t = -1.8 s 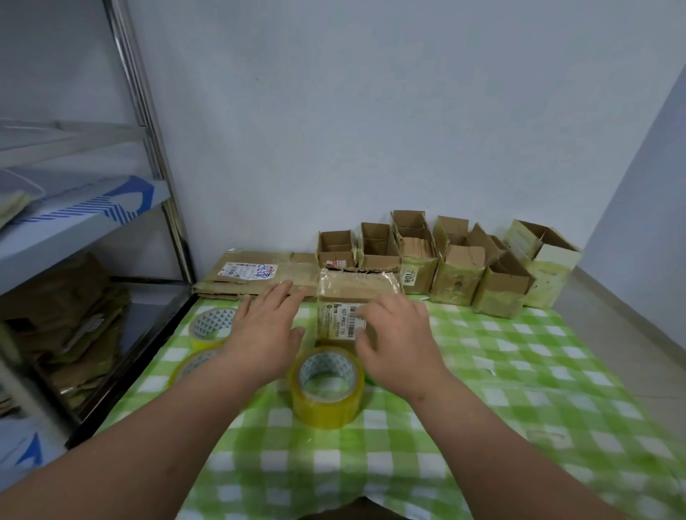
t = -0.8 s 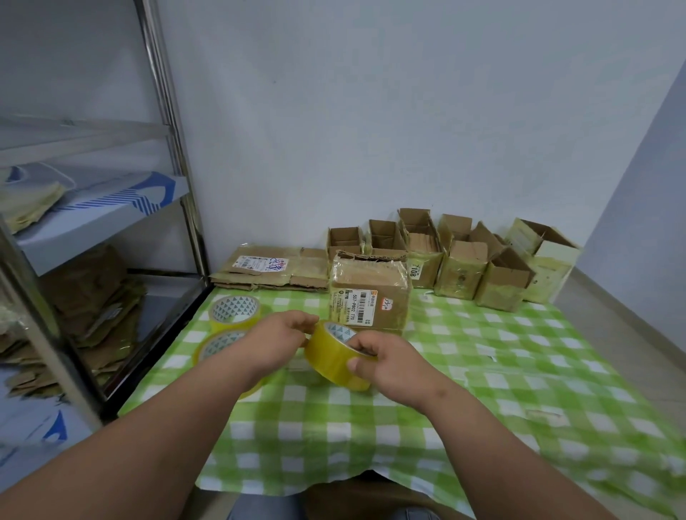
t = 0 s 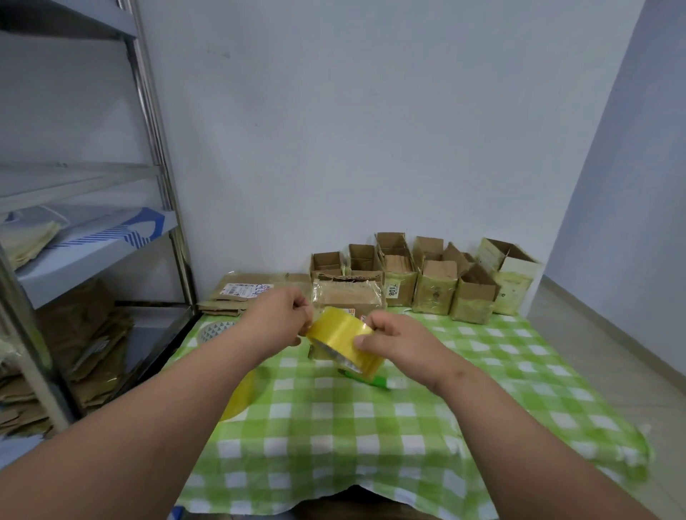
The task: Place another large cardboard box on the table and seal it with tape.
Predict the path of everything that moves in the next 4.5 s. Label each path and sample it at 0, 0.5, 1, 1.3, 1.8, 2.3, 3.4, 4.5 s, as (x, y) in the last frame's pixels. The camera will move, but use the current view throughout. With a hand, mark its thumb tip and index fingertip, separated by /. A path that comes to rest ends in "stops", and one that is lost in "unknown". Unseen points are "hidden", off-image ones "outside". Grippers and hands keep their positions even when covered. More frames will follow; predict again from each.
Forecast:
yellow packing tape roll: (346, 342) (389, 279) (410, 263) (416, 263) (427, 269) (427, 274) (429, 298) (407, 314)
left hand: (305, 308)/(308, 317) (314, 242)/(319, 247) (284, 244)/(289, 245) (286, 247)/(292, 245) (291, 263)/(297, 252) (298, 258)/(306, 253) (321, 292)/(309, 274) (311, 293)/(315, 293)
right hand: (349, 341)/(364, 347) (387, 263)/(397, 278) (413, 238)/(421, 256) (406, 236)/(428, 252) (409, 244)/(416, 257) (405, 246)/(416, 254) (405, 276)/(420, 277) (389, 297)/(388, 305)

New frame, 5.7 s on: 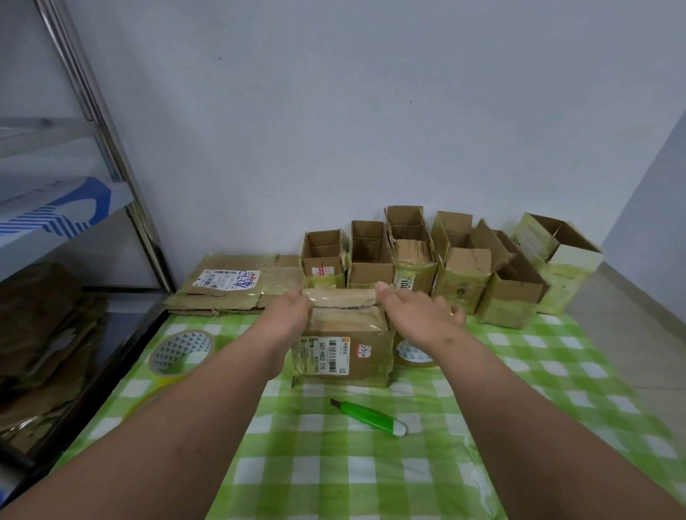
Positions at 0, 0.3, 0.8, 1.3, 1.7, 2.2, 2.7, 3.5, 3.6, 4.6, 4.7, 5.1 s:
yellow packing tape roll: (417, 343) (414, 344) (414, 344) (415, 345) (414, 345) (419, 339) (403, 335) (317, 398) (315, 399) (311, 411) (311, 411) (314, 418)
closed cardboard box with barcode label: (343, 339) (344, 339) (344, 339) (343, 339) (343, 338) (343, 340) (322, 318) (295, 326) stops
green utility knife: (370, 417) (370, 417) (370, 417) (370, 417) (370, 417) (370, 417) (370, 417) (370, 417) (370, 417) (370, 417) (352, 414) (372, 396)
left hand: (305, 298)/(304, 283) (315, 294)/(310, 291) (320, 297)/(308, 298) (314, 299)/(319, 303) (307, 297)/(302, 291) (313, 291)/(314, 312) (283, 271)/(276, 272) (305, 337)/(299, 306) (307, 337)/(298, 306) (301, 346)/(277, 292) (306, 353)/(271, 295) (309, 367)/(280, 350)
right hand: (382, 284)/(388, 295) (384, 297)/(385, 301) (374, 294)/(388, 293) (378, 294)/(386, 294) (388, 291)/(380, 308) (405, 327)/(408, 298) (402, 325)/(383, 298) (318, 400)/(336, 349) (314, 400)/(333, 356) (370, 393)/(355, 387) (365, 397)/(359, 381) (370, 393)/(369, 388)

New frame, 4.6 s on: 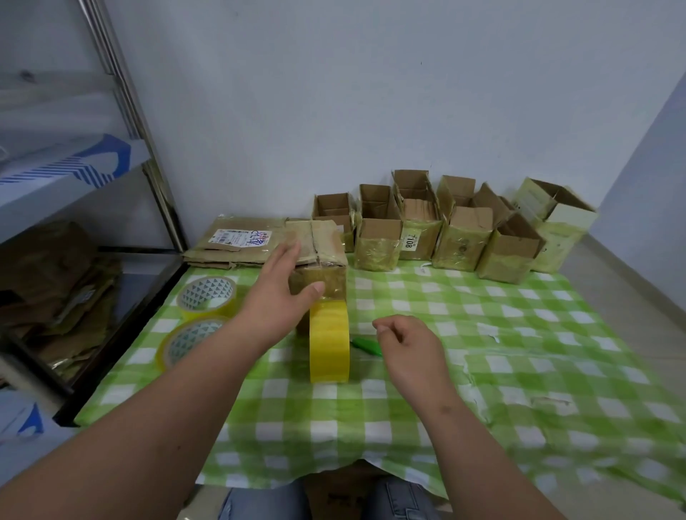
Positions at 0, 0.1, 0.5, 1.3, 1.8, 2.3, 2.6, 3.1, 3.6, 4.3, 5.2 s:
yellow packing tape roll: (329, 341) (329, 341) (331, 347) (334, 347) (333, 346) (333, 347) (332, 348) (334, 349) (334, 349) (333, 358) (322, 333)
green utility knife: (368, 346) (365, 345) (383, 329) (342, 294) (345, 291) (386, 318) (395, 333) stops
left hand: (322, 281)/(298, 235) (326, 287)/(293, 237) (329, 297)/(301, 285) (334, 311)/(318, 296) (336, 308)/(321, 297) (336, 308)/(321, 296) (333, 307)/(320, 296) (336, 316)/(323, 305) (337, 318)/(323, 304) (338, 337)/(324, 308) (288, 296)/(288, 303)
right hand: (382, 324)/(368, 320) (377, 330)/(370, 319) (381, 328)/(380, 325) (336, 290)/(334, 291) (340, 289)/(338, 292) (382, 317)/(381, 313) (362, 287)/(364, 272) (334, 280)/(337, 246) (353, 291)/(361, 249) (336, 305)/(332, 312) (325, 343)/(326, 338)

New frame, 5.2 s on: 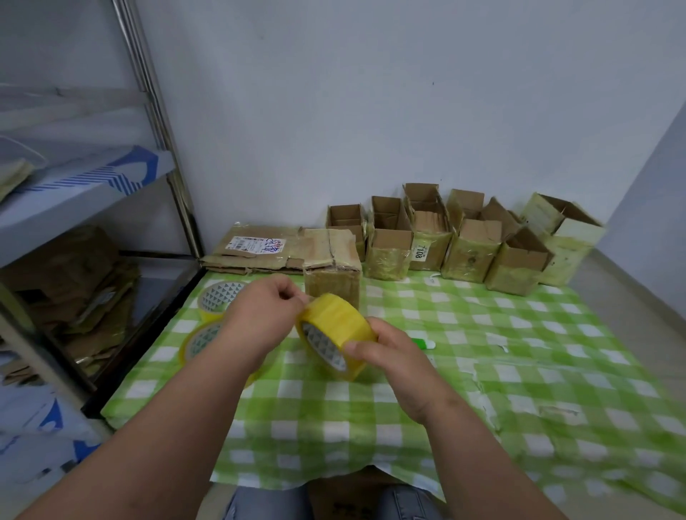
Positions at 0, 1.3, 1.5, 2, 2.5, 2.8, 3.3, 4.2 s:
yellow packing tape roll: (336, 337) (394, 289) (419, 282) (421, 265) (412, 275) (401, 291) (392, 293) (349, 309)
closed cardboard box with barcode label: (332, 268) (332, 268) (332, 268) (332, 268) (332, 268) (332, 268) (332, 268) (316, 270)
left hand: (305, 299)/(305, 306) (276, 247)/(274, 252) (271, 242)/(268, 246) (268, 259)/(263, 259) (266, 270)/(262, 272) (279, 287)/(272, 287) (303, 288)/(288, 289) (301, 261)/(303, 275)
right hand: (341, 344)/(340, 340) (402, 260)/(414, 283) (399, 245)/(414, 266) (396, 229)/(422, 240) (391, 242)/(407, 250) (383, 259)/(382, 269) (374, 257)/(377, 262) (343, 264)/(341, 276)

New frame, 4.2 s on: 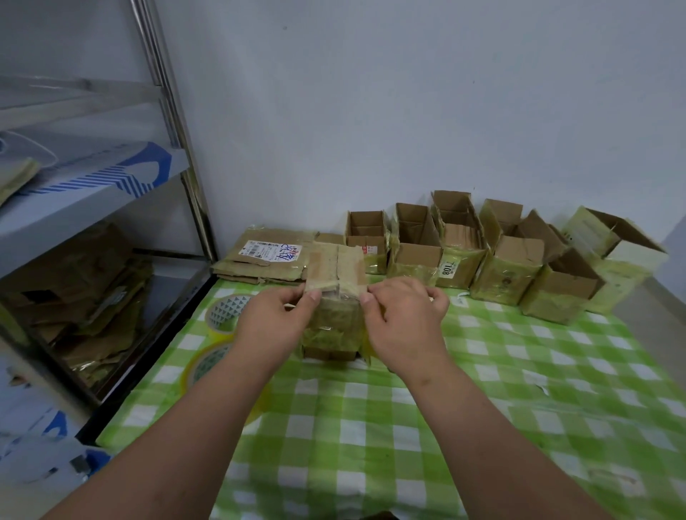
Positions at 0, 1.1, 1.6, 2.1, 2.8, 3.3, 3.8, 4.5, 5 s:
yellow packing tape roll: (371, 341) (397, 336) (376, 346) (381, 346) (374, 337) (399, 340) (405, 337) (385, 341) (387, 342)
left hand: (318, 283)/(320, 297) (326, 308)/(310, 277) (286, 312)/(310, 281) (311, 310)/(312, 283) (308, 310)/(332, 279) (323, 306)/(332, 288) (320, 307)/(320, 278) (302, 314)/(300, 293) (293, 320)/(299, 302)
right hand: (366, 290)/(363, 300) (342, 304)/(362, 316) (373, 321)/(360, 311) (364, 324)/(362, 312) (350, 314)/(350, 285) (351, 314)/(344, 306) (351, 311)/(345, 302) (368, 324)/(373, 290) (384, 328)/(377, 297)

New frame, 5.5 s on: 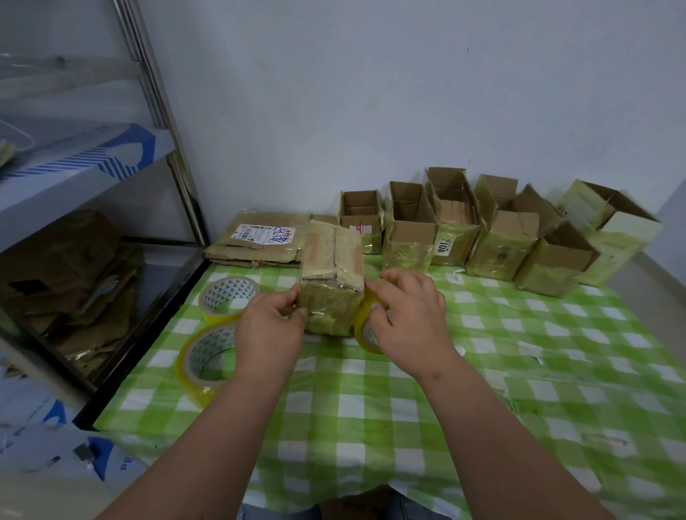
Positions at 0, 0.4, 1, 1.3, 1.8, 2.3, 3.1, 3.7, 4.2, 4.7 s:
yellow packing tape roll: (381, 321) (378, 323) (385, 328) (359, 336) (345, 336) (332, 342) (337, 359) stops
closed cardboard box with barcode label: (331, 279) (330, 279) (345, 274) (354, 268) (360, 272) (359, 282) stops
green utility knife: (441, 351) (441, 351) (441, 351) (441, 351) (441, 351) (441, 351) (441, 351) (417, 357) (415, 330) (349, 308)
left hand: (304, 307)/(299, 287) (303, 308)/(300, 293) (299, 285)/(305, 266) (345, 266)/(313, 248) (331, 275)/(323, 239) (324, 279)/(333, 244) (324, 268)/(316, 238) (329, 312)/(321, 311) stops
right hand: (378, 302)/(364, 279) (372, 302)/(363, 278) (359, 301)/(376, 272) (351, 325)/(361, 285) (344, 338)/(343, 318) (330, 348)/(323, 336) (337, 348)/(331, 359) (425, 363)/(406, 327) (413, 328)/(408, 316) (347, 302)/(340, 288)

